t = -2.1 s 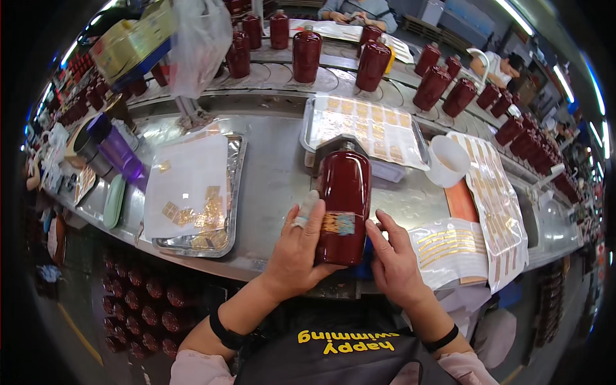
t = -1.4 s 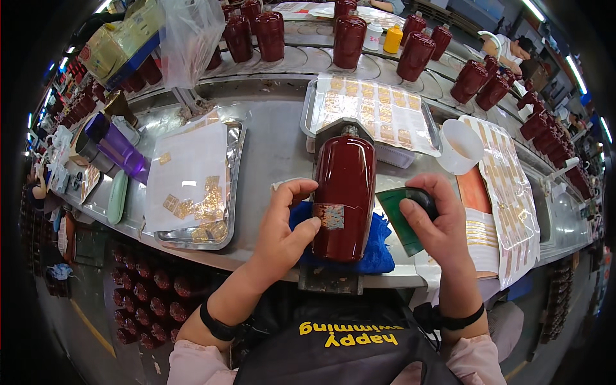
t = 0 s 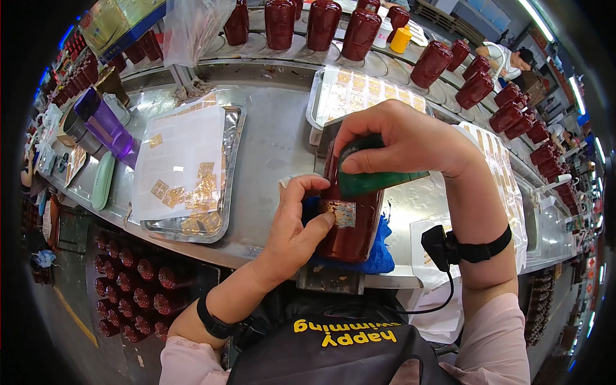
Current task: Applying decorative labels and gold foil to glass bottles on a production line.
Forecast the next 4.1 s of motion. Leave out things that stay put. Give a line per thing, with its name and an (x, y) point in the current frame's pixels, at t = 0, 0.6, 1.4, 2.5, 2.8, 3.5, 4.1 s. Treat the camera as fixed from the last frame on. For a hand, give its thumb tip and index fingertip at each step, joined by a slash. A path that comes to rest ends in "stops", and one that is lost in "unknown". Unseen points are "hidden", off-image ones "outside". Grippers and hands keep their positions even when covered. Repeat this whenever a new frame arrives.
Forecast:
dark red bottle with gold decals: (350, 199) (348, 198) (348, 190) (343, 187) stops
green scraper with black grip: (375, 170) (373, 174) hidden (370, 243) (348, 245) (347, 244) (352, 227)
left hand: (326, 217)/(324, 185) (327, 217)/(323, 185) (327, 224)/(320, 181) (316, 219)/(313, 176) stops
right hand: (351, 169)/(347, 153) (353, 171)/(345, 155) (368, 228)/(352, 201) (371, 252)/(368, 234) (347, 275)/(337, 259) (341, 268)/(332, 249) (351, 257)/(343, 236)

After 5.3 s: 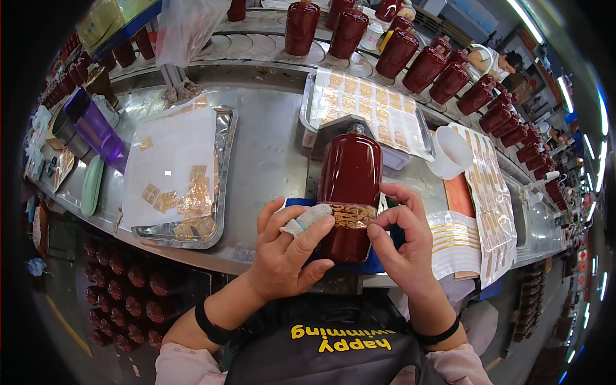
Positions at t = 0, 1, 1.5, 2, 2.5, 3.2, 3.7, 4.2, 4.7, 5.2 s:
green scraper with black grip: hidden hidden (403, 228) (377, 229) (384, 224) (394, 217) (378, 260) (373, 221) (392, 205) (376, 233)
left hand: (335, 263)/(331, 221) (343, 266)/(335, 215) (343, 269)/(331, 217) (342, 269)/(342, 223) (347, 264)/(372, 229) (347, 256)/(373, 228) (334, 259)/(336, 210) (338, 257)/(343, 205) (340, 261)/(329, 203) (342, 260)/(341, 206)
right hand: (373, 230)/(376, 225) (365, 251)/(373, 216) (399, 225)/(405, 202) (379, 216)/(377, 207) (386, 209)/(383, 200) (387, 216)/(396, 203) (368, 263)/(374, 250) (377, 233)/(386, 215) (378, 230)/(390, 207) (376, 223)/(374, 222)

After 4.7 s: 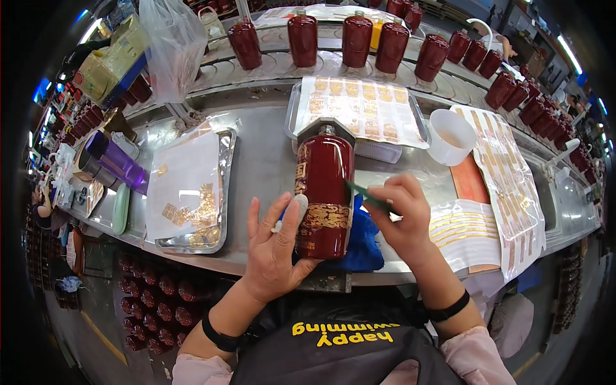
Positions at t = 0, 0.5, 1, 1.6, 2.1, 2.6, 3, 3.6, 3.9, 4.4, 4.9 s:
green scraper with black grip: (370, 198) (366, 229) (381, 218) (348, 253) (328, 251) (366, 224) (371, 224) (366, 234) (374, 214) hidden hidden
left hand: (324, 257)/(297, 202) (327, 257)/(309, 204) (327, 256)/(350, 226) (323, 256)/(293, 200) (319, 256)/(286, 199) (320, 255)/(307, 212) (329, 259)/(350, 245) (299, 223)/(291, 191) (304, 226)/(293, 190) (301, 226)/(291, 187) (309, 229)/(296, 187)
right hand: (360, 225)/(366, 200) (362, 219)/(365, 218) (377, 210)/(381, 201) (348, 265)/(340, 245) (344, 263)/(330, 251) (364, 214)/(364, 209) (369, 212)/(369, 212) (367, 239)/(370, 223) (378, 240)/(364, 209) (368, 255)/(340, 231) (368, 252)/(340, 236)

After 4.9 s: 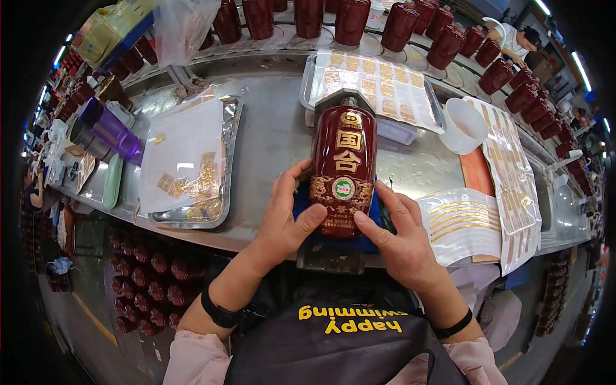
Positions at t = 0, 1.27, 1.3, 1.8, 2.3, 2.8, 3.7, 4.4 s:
green scraper with black grip: hidden (387, 234) (389, 234) (389, 236) (389, 235) (393, 234) (384, 229) (359, 253)
left hand: (324, 207)/(307, 161) (316, 205)/(305, 163) (316, 205)/(305, 162) (338, 217)/(305, 161) (336, 229)/(306, 172) (348, 230)/(346, 216) (325, 249)/(340, 234) (310, 214)/(293, 180)
right hand: (380, 234)/(355, 216) (387, 222)/(380, 208) (388, 223)/(381, 208) (388, 225)/(383, 209) (388, 222)/(383, 209) (395, 220)/(390, 205) (382, 244)/(355, 223) (362, 248)/(361, 236)

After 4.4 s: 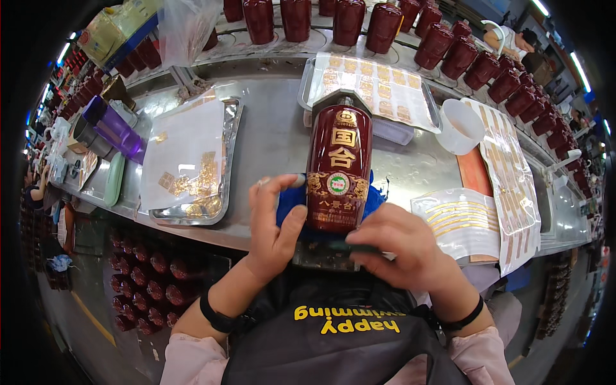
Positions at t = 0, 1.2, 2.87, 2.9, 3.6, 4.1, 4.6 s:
green scraper with black grip: (354, 249) (346, 253) (355, 214) (364, 184) (347, 220) (356, 164) (377, 181)
left hand: (306, 211)/(291, 178) (329, 234)/(306, 168) (319, 230)/(309, 179) (319, 230)/(312, 180) (332, 232)/(304, 169) (340, 230)/(308, 162) (335, 234)/(304, 168)
right hand: (357, 244)/(356, 231) (359, 254)/(346, 234) (358, 221)/(357, 204) (361, 201)/(362, 183) (351, 234)/(346, 211) (369, 173)/(364, 158) (375, 188)/(375, 169)

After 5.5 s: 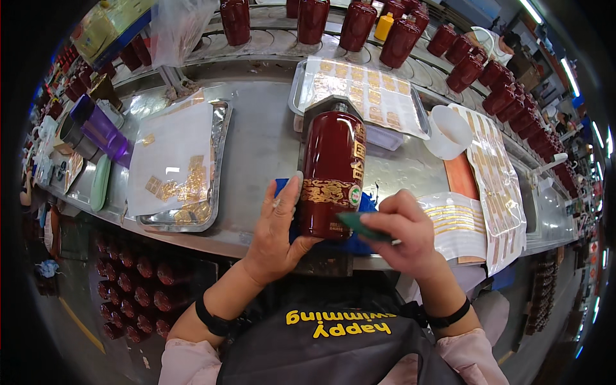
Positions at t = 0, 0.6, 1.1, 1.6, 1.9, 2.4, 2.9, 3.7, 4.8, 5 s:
dark red bottle with gold decals: (332, 172) (334, 169) (329, 170) (330, 170) (330, 171) (328, 170) (330, 169) (334, 172) (321, 170) (315, 168)
left hand: (322, 241)/(294, 181) (298, 217)/(290, 168) (322, 217)/(292, 167) (320, 216)/(295, 168) (315, 210)/(293, 167) (312, 207)/(294, 168) (315, 250)/(319, 217) (317, 238)/(290, 189) (298, 232)/(275, 189) (291, 232)/(267, 190)
right hand: (369, 233)/(371, 214) (451, 246)/(443, 223) (370, 247)/(350, 219) (368, 248)/(347, 224) (368, 250)/(350, 225) (364, 247)/(346, 217) (363, 248)/(345, 219) (374, 253)/(360, 230) (444, 252)/(437, 234) (437, 252)/(428, 236)

